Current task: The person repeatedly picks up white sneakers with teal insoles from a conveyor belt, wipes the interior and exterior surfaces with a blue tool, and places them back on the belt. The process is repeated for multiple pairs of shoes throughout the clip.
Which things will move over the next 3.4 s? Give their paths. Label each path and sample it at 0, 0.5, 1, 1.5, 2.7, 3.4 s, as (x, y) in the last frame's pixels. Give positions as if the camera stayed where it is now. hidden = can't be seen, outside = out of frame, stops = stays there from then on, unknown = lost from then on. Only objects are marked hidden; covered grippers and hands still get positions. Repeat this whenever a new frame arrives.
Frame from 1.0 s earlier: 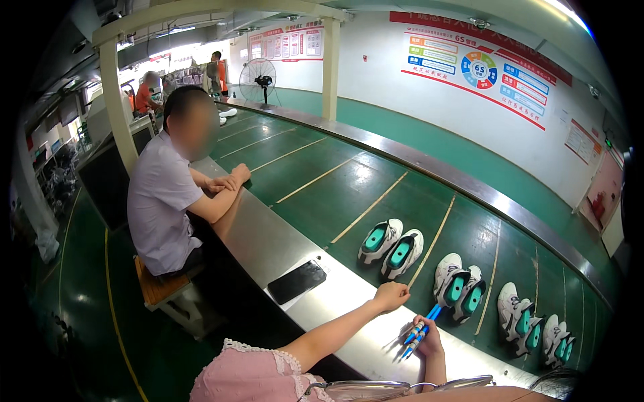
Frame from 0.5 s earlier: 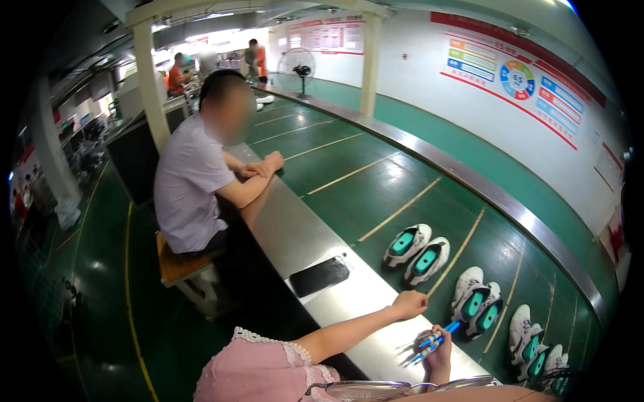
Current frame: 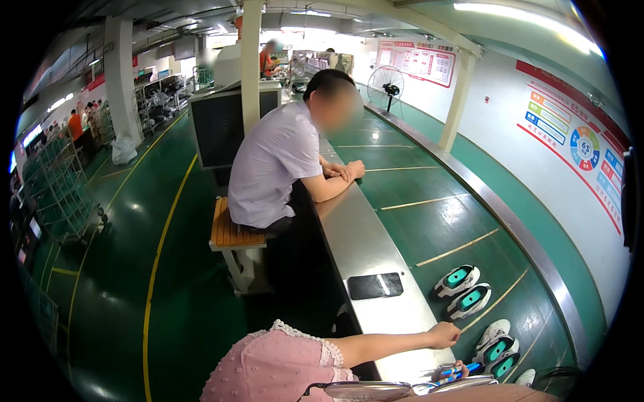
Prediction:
pair of blue pen-like tools: (450, 377) (455, 373) (452, 375) (446, 380) (430, 374) (430, 370)

